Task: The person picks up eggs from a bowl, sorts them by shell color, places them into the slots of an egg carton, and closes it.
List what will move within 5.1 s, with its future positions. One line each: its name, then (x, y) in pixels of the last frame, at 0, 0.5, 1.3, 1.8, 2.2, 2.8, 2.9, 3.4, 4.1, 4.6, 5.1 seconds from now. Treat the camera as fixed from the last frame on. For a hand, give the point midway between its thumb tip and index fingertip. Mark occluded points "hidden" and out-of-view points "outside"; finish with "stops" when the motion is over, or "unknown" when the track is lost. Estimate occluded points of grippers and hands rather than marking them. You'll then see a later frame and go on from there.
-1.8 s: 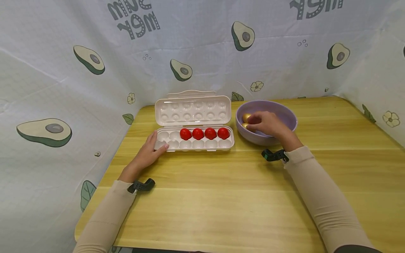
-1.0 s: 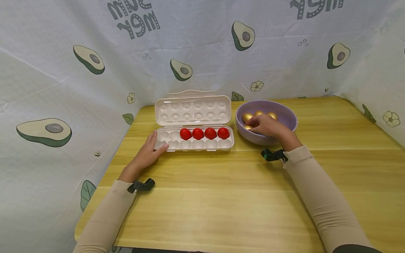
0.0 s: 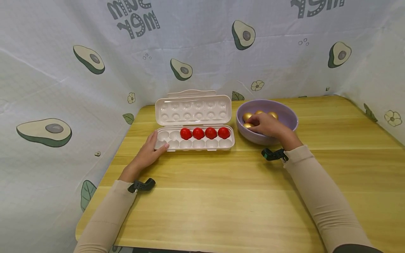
golden egg: (249, 126) (248, 124) (247, 119) (248, 116) (245, 113) (241, 114) (240, 115) (233, 121) (230, 126) (229, 130) (228, 134)
right hand: (255, 127) (254, 125) (254, 118) (255, 114) (252, 111) (247, 113) (246, 114) (241, 119) (236, 126) (236, 130) (235, 134)

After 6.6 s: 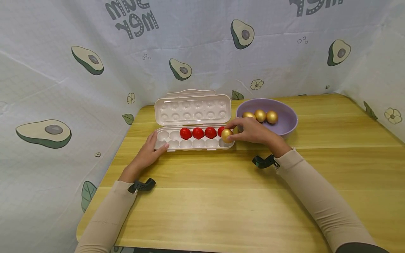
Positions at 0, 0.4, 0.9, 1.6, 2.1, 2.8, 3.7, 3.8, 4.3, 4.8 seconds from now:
right hand: (234, 136) (235, 134) (234, 134) (238, 125) (243, 119) (249, 113) (255, 109) (255, 109) (256, 110) (254, 115)

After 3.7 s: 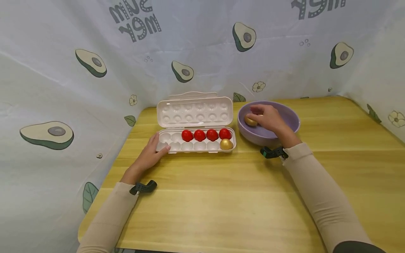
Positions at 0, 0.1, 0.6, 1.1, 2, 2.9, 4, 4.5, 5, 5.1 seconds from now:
golden egg: (251, 120) (251, 120) (250, 121) (248, 123) (248, 124) (248, 125) (245, 115) (244, 113) stops
right hand: (257, 111) (257, 111) (257, 112) (256, 117) (254, 125) (254, 125) (251, 115) (251, 111) (249, 111) (248, 111)

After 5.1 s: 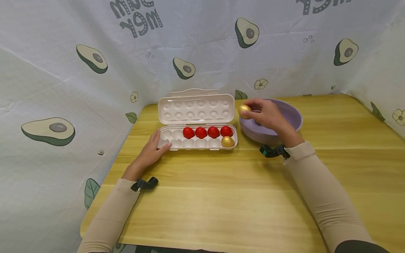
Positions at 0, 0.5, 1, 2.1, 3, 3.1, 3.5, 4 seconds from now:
golden egg: (244, 111) (239, 111) (232, 114) (223, 123) (219, 130) stops
right hand: (251, 109) (245, 110) (239, 113) (230, 122) (225, 129) stops

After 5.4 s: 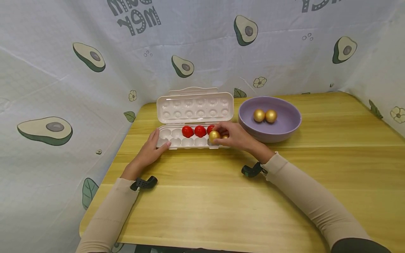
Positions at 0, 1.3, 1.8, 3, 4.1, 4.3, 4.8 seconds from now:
right hand: (221, 137) (222, 137) (225, 132) (243, 112) (261, 104) (263, 104) (264, 107)

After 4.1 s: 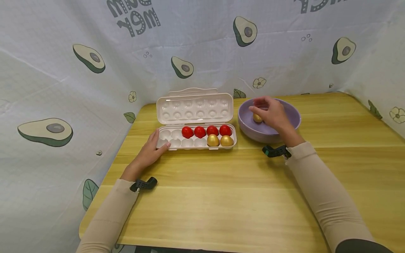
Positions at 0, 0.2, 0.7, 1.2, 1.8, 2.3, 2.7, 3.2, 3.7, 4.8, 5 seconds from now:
golden egg: (258, 117) (258, 117) (258, 117) (258, 118) (256, 117) (254, 119) (252, 121) (249, 122) (250, 123) (249, 121) (249, 120)
right hand: (261, 104) (262, 105) (263, 108) (263, 110) (263, 113) (261, 115) (260, 119) (258, 123) (258, 124) (257, 123) (256, 121)

